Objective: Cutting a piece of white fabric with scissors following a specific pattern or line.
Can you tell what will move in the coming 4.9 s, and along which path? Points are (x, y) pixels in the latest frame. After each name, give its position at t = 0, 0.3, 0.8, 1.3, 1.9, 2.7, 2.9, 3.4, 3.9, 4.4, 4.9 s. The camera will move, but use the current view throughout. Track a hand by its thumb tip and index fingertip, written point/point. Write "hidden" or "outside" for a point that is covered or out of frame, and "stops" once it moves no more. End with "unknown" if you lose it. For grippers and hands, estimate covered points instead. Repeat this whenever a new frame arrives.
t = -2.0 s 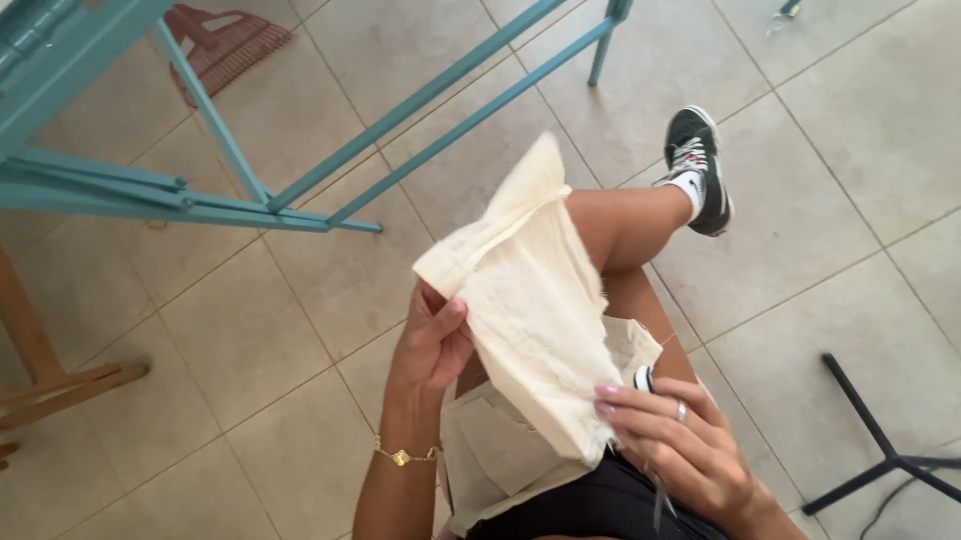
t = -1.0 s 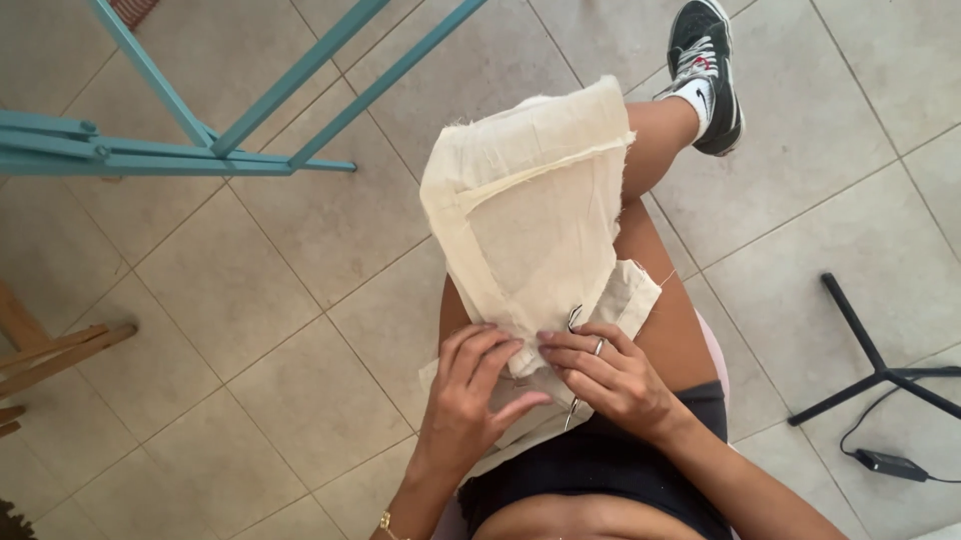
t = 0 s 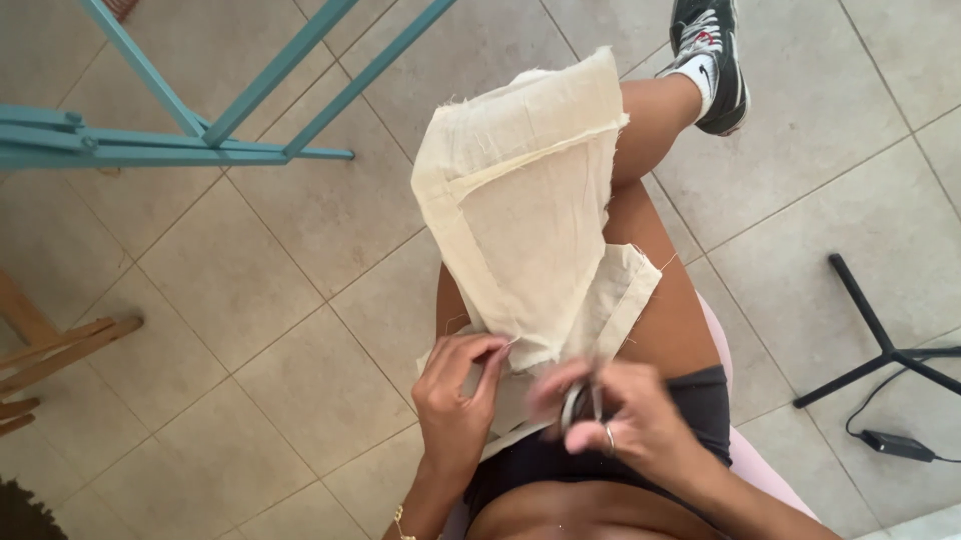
small metal scissors: (580, 402) (538, 400) (542, 391) (543, 392) (547, 389) (573, 348) (571, 362) (587, 408) (549, 395) (552, 397) (561, 391)
left hand: (508, 347)/(507, 342) (513, 360)/(510, 358) (534, 372)/(525, 369) (530, 373)/(525, 371) (530, 375)/(525, 376) (470, 344)/(467, 346) (514, 359)/(485, 346) (518, 351)/(520, 343) (520, 360)/(524, 356) (523, 364)/(525, 358) (528, 367)/(530, 362)
right hand: (557, 436)/(543, 393) (519, 428)/(514, 443) (517, 416)/(533, 434) (515, 420)/(537, 434) (520, 417)/(537, 434) (534, 347)/(552, 351) (534, 361)/(549, 362) (541, 410)/(578, 399) (511, 441)/(558, 424) (512, 453)/(562, 434) (525, 434)/(569, 428)

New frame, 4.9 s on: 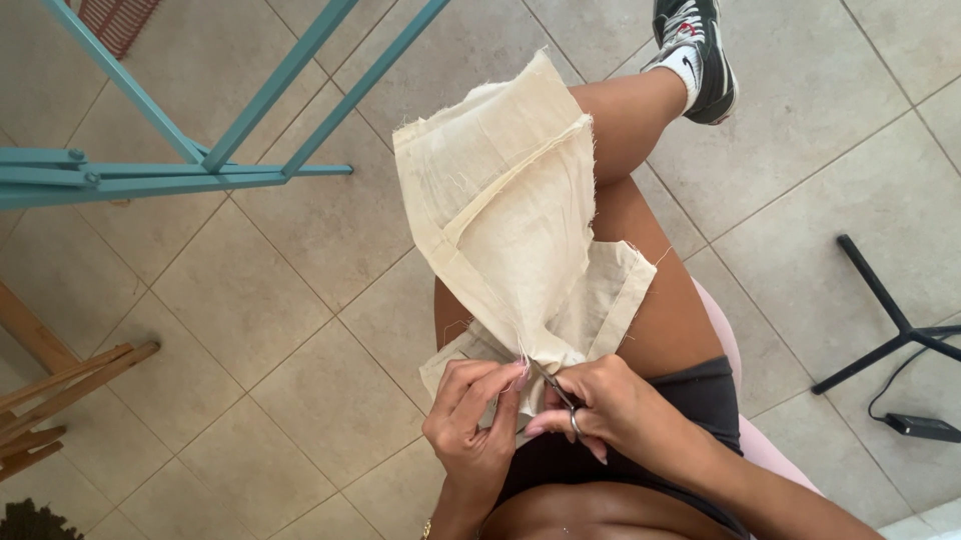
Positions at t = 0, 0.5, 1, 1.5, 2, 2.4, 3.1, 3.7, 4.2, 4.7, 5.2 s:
cream-white seamed fabric piece: (503, 213) (501, 218) (496, 212) (497, 219) (495, 220) (497, 220) (497, 221) (500, 229) (496, 243) stops
small metal scissors: (559, 391) (573, 378) (572, 376) (557, 406) (556, 400) (556, 399) (556, 403) (579, 367) (589, 375) (568, 430) (560, 405)
left hand: (521, 370)/(521, 365) (509, 369)/(510, 363) (509, 357)/(491, 348) (508, 365)/(509, 360) (511, 366)/(511, 362) (513, 366)/(513, 364) (515, 368)/(514, 364) (512, 373)/(512, 366) (508, 368)/(490, 357) (511, 370)/(509, 365) (507, 371)/(511, 371)
right hand: (524, 436)/(568, 428) (527, 368)/(534, 351) (535, 363)/(553, 371) (516, 452)/(561, 421) (520, 441)/(572, 412) (519, 447)/(584, 420) (516, 461)/(556, 450) (522, 383)/(538, 351) (537, 367)/(551, 371) (532, 496)/(573, 448) (525, 475)/(575, 435)

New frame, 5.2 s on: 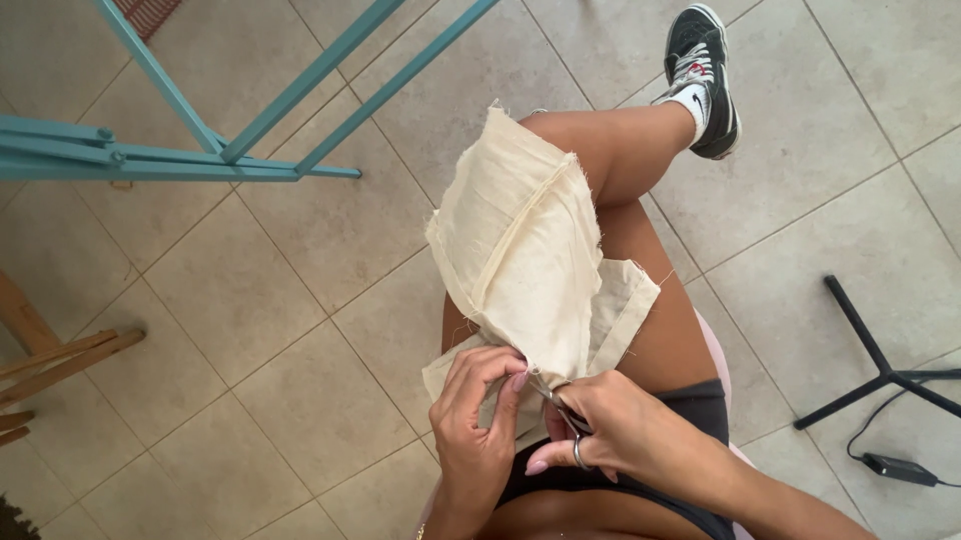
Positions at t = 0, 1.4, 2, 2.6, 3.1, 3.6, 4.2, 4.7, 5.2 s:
cream-white seamed fabric piece: (520, 249) (412, 254) (532, 214) (535, 207) (529, 211) (526, 212) (527, 210) (524, 214) (518, 217)
small metal scissors: (565, 413) (531, 218) (624, 317) (561, 343) (522, 374) (529, 373) (532, 368) (532, 361) (562, 309)
left hand: (521, 371)/(525, 372) (312, 313)/(322, 294) (504, 329)/(490, 323) (486, 315)/(481, 307) (500, 326)/(499, 326) (501, 331)/(499, 333) (506, 337)/(505, 339) (503, 341)/(502, 343) (515, 326)/(491, 315)
right hand: (527, 479)/(577, 443) (490, 231)/(537, 238) (605, 302)/(602, 298) (518, 392)/(520, 304) (501, 405)/(511, 404) (504, 405)/(516, 403) (501, 397)/(522, 393) (509, 392)/(519, 396) (527, 321)/(519, 307)

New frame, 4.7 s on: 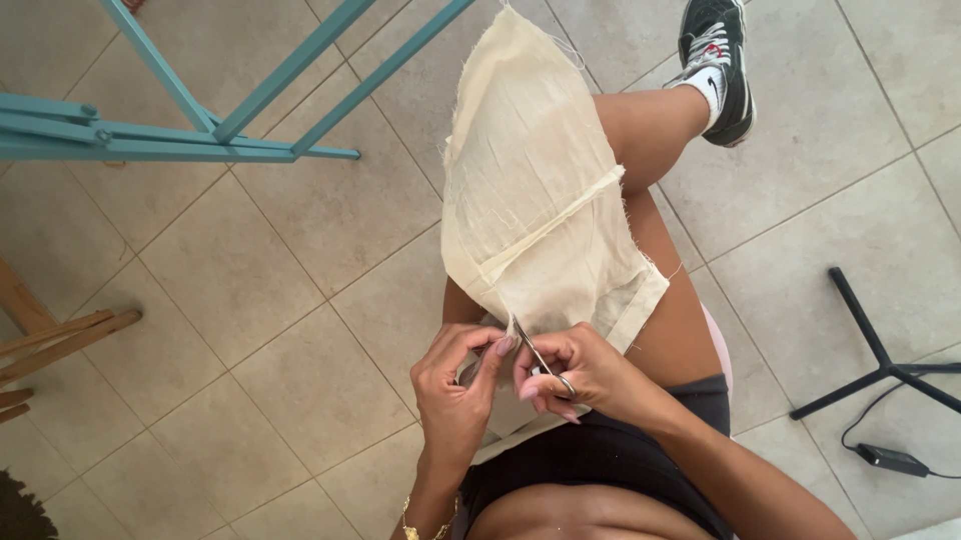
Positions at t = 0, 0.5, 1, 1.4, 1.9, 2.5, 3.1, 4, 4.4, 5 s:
cream-white seamed fabric piece: (533, 206) (526, 209) (527, 213) (533, 210) (533, 216) (533, 222) (528, 225) stops
small metal scissors: (538, 359) (570, 306) (547, 291) (545, 375) (521, 346) (524, 335) (544, 284) (512, 334) (505, 333) (502, 325)
left hand: (508, 338)/(507, 340) (520, 322)/(496, 310) (460, 318)/(458, 329) (486, 303)/(484, 300) (487, 311)/(487, 315) (490, 317)/(489, 322) (491, 299)/(480, 301) (463, 295)/(462, 295) (460, 294)/(460, 297) (464, 303)/(468, 309)
right hand: (514, 390)/(524, 394) (534, 317)/(525, 303) (520, 280)/(516, 275) (505, 400)/(519, 397) (496, 384)/(514, 390) (499, 371)/(525, 386) (498, 289)/(498, 266) (483, 362)/(494, 374) (482, 359)/(496, 379) (481, 337)/(503, 365)

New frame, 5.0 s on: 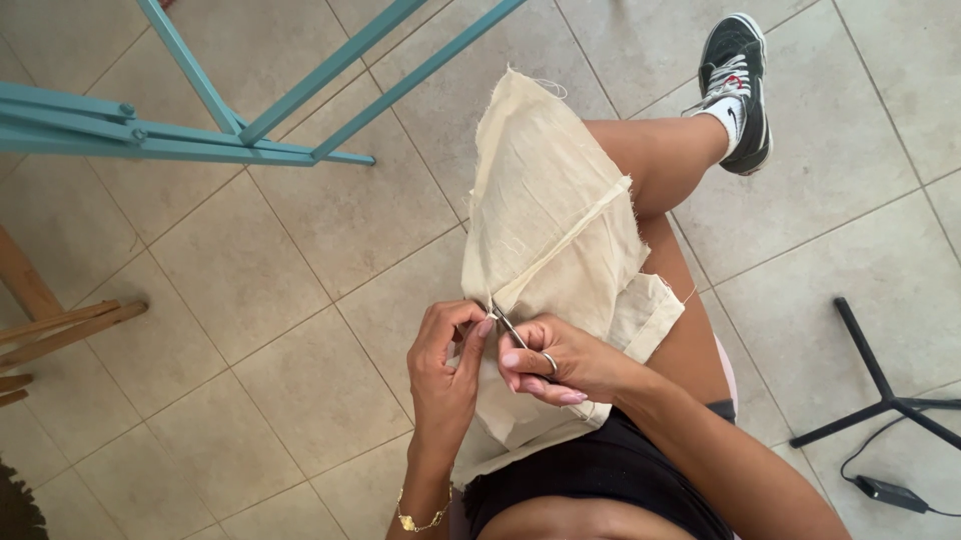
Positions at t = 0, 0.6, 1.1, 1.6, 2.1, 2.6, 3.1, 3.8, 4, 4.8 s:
cream-white seamed fabric piece: (547, 249) (545, 254) (543, 258) (580, 263) (579, 271) stops
small metal scissors: (520, 343) (573, 347) (644, 222) (726, 272) (572, 346) (536, 346) (535, 354) (539, 359) (578, 342) (558, 336)
left hand: (486, 320)/(489, 326) (467, 319)/(467, 320) (486, 292)/(477, 306) (526, 299)/(511, 305) (521, 292)/(524, 295) (509, 298)/(511, 294) (509, 306)/(514, 305) (512, 315)/(514, 314) (514, 304)/(505, 296) (498, 274)/(496, 272)
right hand: (499, 355)/(518, 384) (549, 363)/(543, 355) (601, 235)/(626, 213) (675, 288)/(721, 241) (542, 387)/(534, 325) (523, 360)/(513, 361) (518, 361)/(514, 370) (508, 368)/(519, 377) (537, 345)/(536, 328) (518, 366)/(526, 351)

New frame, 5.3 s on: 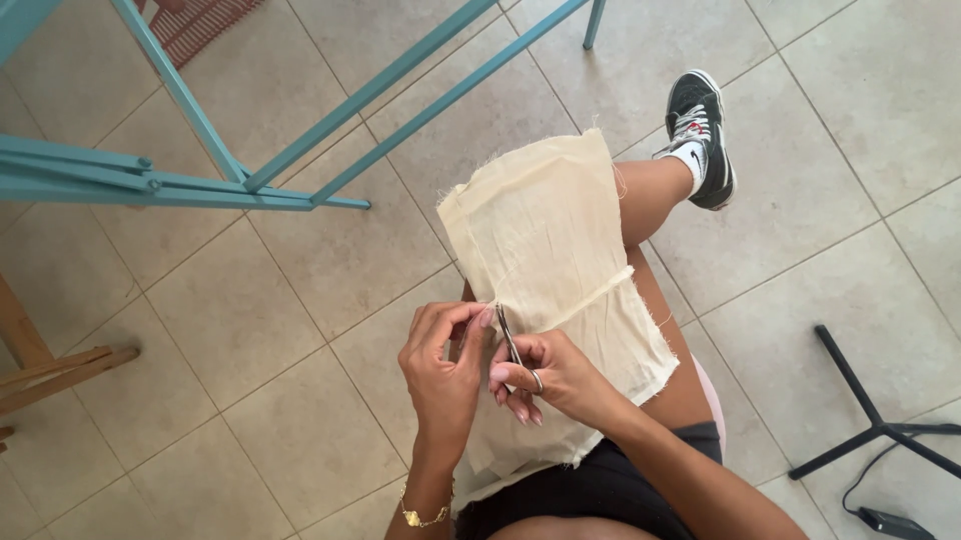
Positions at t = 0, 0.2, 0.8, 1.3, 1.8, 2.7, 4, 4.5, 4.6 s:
small metal scissors: (514, 353) (514, 350) (547, 341) (539, 303) (504, 336) (498, 342) (506, 343) (510, 351) (551, 340)
left hand: (489, 311)/(489, 308) (489, 315)/(490, 319) (484, 310)/(479, 310) (442, 285)/(439, 287) (473, 296)/(474, 290) (459, 314)/(461, 308) (471, 328)/(481, 335) (468, 323)/(475, 327) (460, 310)/(465, 313)
right hand: (488, 372)/(492, 380) (486, 366)/(503, 388) (504, 357)/(510, 347) (505, 304)/(508, 280) (477, 361)/(481, 363) (479, 368)/(479, 377) (477, 373)/(488, 374) (483, 380)/(492, 377) (511, 362)/(515, 344)

